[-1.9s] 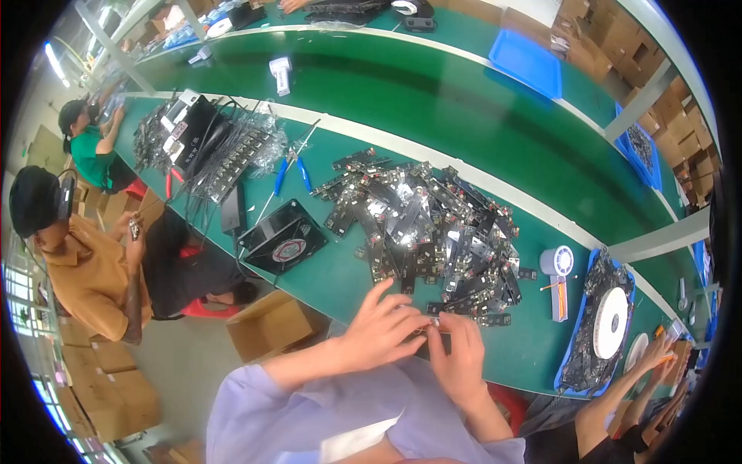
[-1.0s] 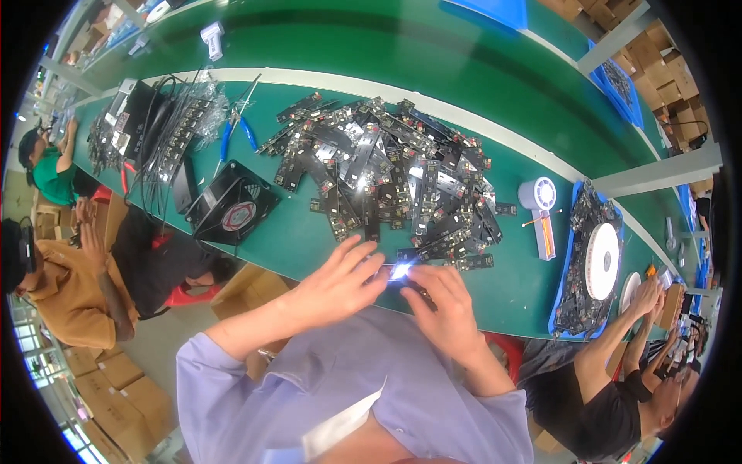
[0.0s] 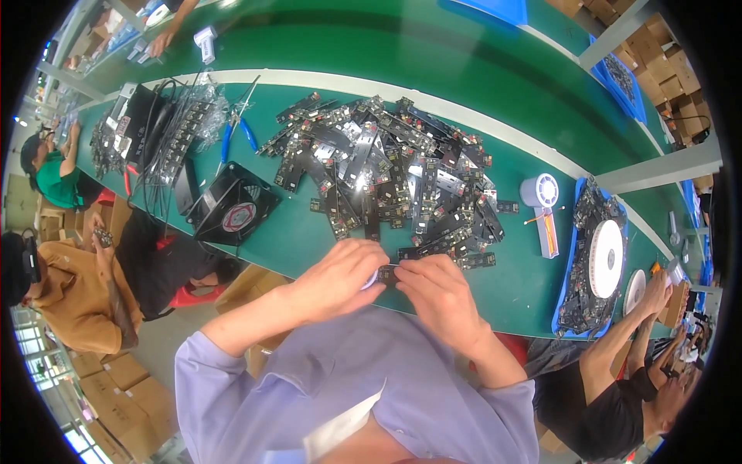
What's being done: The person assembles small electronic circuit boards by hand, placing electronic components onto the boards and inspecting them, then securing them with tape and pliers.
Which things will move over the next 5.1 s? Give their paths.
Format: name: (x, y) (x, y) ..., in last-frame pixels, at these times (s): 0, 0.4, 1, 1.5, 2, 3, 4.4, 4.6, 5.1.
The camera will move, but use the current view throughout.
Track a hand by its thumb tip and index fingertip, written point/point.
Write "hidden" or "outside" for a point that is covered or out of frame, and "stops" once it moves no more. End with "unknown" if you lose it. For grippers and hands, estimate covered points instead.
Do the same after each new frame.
lavender handheld fan: (378, 277) (385, 271) (403, 102) (365, 0) outside outside stops
lavender handheld fan: (543, 210) (543, 210) (543, 210) (543, 210) (543, 210) (543, 210) (391, 280) (397, 272) (374, 278)
narrow black circuit board: (392, 275) (395, 270) (453, 125) (389, 15) (373, 9) outside stops
narrow black circuit board: hidden hidden hidden hidden hidden hidden (491, 223) (434, 269) (415, 262)
left hand: (378, 288)/(385, 262) (378, 288)/(384, 265) (372, 281)/(371, 267) (369, 290)/(369, 277) (373, 299)/(378, 281) (356, 275)/(359, 261) (382, 291)/(388, 283) (389, 274)/(392, 266) (388, 276)/(392, 269)
right hand: (402, 289)/(401, 270) (403, 287)/(399, 269) (434, 131)/(441, 114) (372, 10)/(381, 8) outside (566, 329)/(584, 307) (504, 231)/(501, 217) (442, 274)/(425, 260) (401, 260)/(399, 245)

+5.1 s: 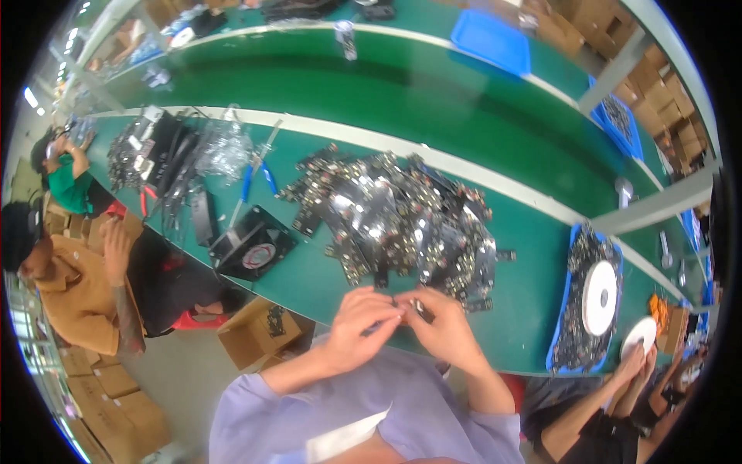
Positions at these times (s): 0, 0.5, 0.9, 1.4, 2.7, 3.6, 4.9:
lavender handheld fan: (380, 320) (414, 332) (398, 321) (395, 325) (405, 329) (409, 326) (397, 316)
narrow black circuit board: (420, 307) (430, 335) (432, 309) (431, 320) (431, 321) (433, 317) (439, 312)
left hand: (395, 320)/(399, 313) (414, 319)/(416, 308) (403, 314)/(405, 308) (406, 316)/(407, 309) (411, 316)/(413, 307) (411, 309)/(412, 304) (400, 331)/(407, 326)
right hand: (407, 305)/(405, 291) (418, 342)/(422, 321) (424, 311)/(424, 297) (420, 319)/(423, 304) (417, 318)/(421, 305) (422, 313)/(432, 299) (428, 307)/(435, 294)

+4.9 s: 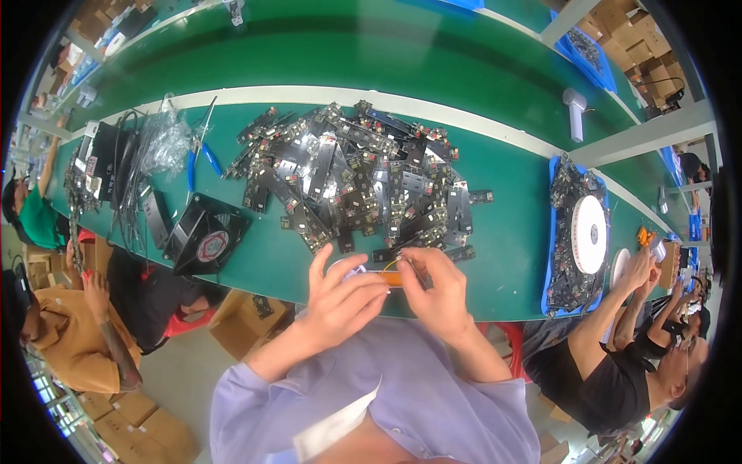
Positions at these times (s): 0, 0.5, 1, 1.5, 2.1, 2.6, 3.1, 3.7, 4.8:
lavender handheld fan: (373, 277) (379, 283) (387, 290) (384, 292) (386, 290) (393, 284) (391, 283) (390, 284) (372, 292)
narrow black circuit board: (414, 268) (422, 287) (414, 295) (405, 296) (407, 289) (411, 287) (415, 286) (420, 290) (387, 298)
left hand: (377, 295)/(382, 289) (378, 283)/(379, 276) (377, 276)/(379, 269) (380, 276)/(379, 270) (381, 278)/(383, 265) (377, 274)/(382, 267) (375, 285)/(376, 273) (371, 282)/(376, 272) (368, 291)/(373, 275)
right hand: (401, 264)/(406, 249) (401, 283)/(405, 263) (392, 283)/(395, 267) (396, 278)/(395, 264) (392, 277)/(396, 262) (396, 280)/(399, 267) (397, 293)/(399, 278) (400, 287)/(403, 270) (396, 289)/(399, 276)

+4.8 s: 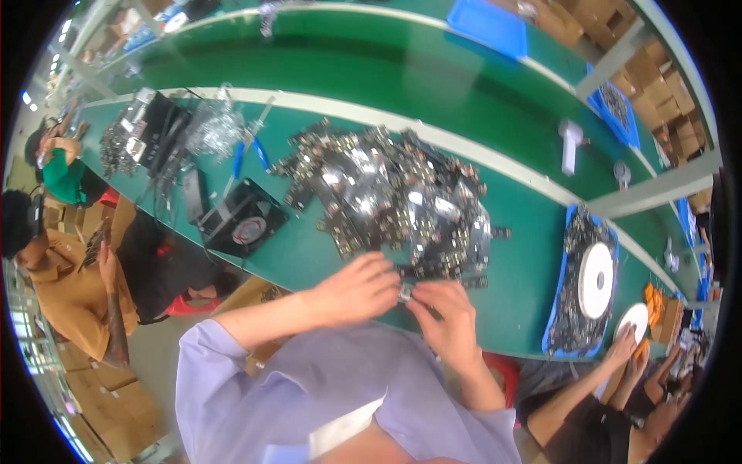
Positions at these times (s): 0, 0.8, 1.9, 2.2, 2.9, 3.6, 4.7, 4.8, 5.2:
lavender handheld fan: (400, 291) (425, 288) (437, 52) stops
lavender handheld fan: (569, 144) (569, 144) (569, 144) (557, 134) (396, 303) (394, 301) (407, 302) stops
narrow black circuit board: (414, 295) (442, 289) (441, 61) stops
narrow black circuit board: hidden hidden hidden hidden hidden (425, 271) (435, 304) stops
left hand: (386, 304)/(394, 290) (384, 321)/(394, 308) (392, 308)/(395, 293) (390, 300)/(393, 290) (389, 317)/(387, 273) (392, 322)/(406, 319) (405, 296)/(408, 290) stops
right hand: (413, 306)/(418, 294) (419, 317)/(422, 298) (522, 99)/(539, 91) (547, 139)/(562, 146) (406, 318)/(414, 295) (440, 293)/(435, 271) (422, 300)/(428, 283) stops

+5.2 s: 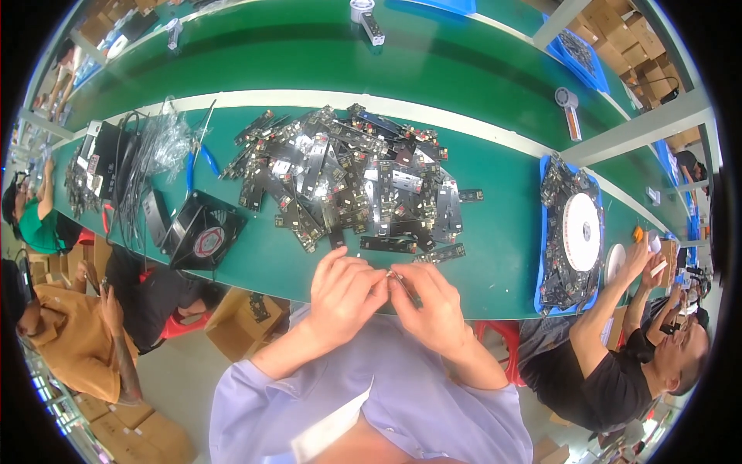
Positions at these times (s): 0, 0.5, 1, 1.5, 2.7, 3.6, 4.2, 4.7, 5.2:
lavender handheld fan: (381, 290) (382, 292) (382, 292) (380, 292) (366, 286) (374, 288) stops
left hand: (378, 278)/(379, 274) (380, 284)/(382, 275) (379, 286)/(386, 274) (380, 286)/(382, 278) (391, 296)/(387, 285) (381, 285)/(379, 273) stops

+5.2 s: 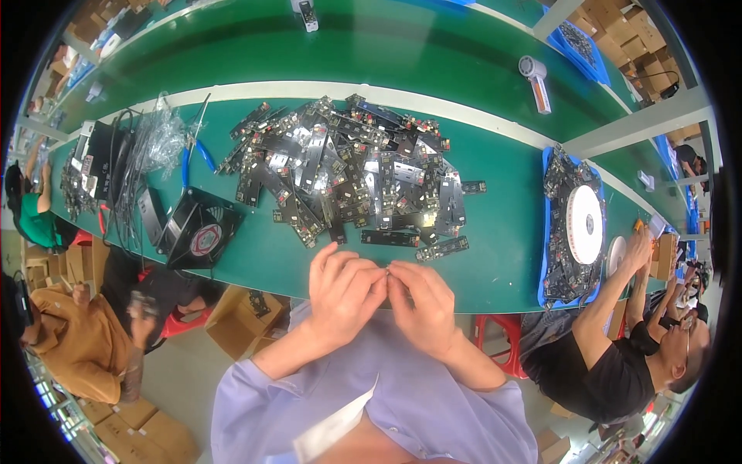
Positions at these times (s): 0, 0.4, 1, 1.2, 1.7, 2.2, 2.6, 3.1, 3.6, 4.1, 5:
lavender handheld fan: (379, 288) (380, 287) (384, 286) (386, 287) (379, 286) (377, 285) (377, 286) (375, 286) (372, 287) (411, 77) (396, 25)
narrow black circuit board: (402, 289) (403, 286) (408, 284) (411, 285) (408, 290) (400, 287) (397, 286) (384, 283) (381, 287) (433, 92) (405, 35)
left hand: (377, 279)/(378, 272) (379, 283)/(380, 272) (378, 279)/(379, 272) (375, 284)/(376, 278) (366, 290)/(371, 280) (356, 296)/(368, 287) (364, 295)/(369, 283) (366, 295)/(375, 275) (367, 297)/(370, 280) (363, 287)/(361, 279) (378, 282)/(382, 261)
right hand: (393, 278)/(395, 267) (391, 278)/(396, 268) (398, 285)/(399, 266) (399, 289)/(401, 268) (396, 300)/(400, 280) (401, 301)/(401, 287) (402, 304)/(399, 287) (390, 298)/(384, 282) (389, 302)/(389, 280) (440, 106)/(444, 94) (431, 43)/(434, 40)

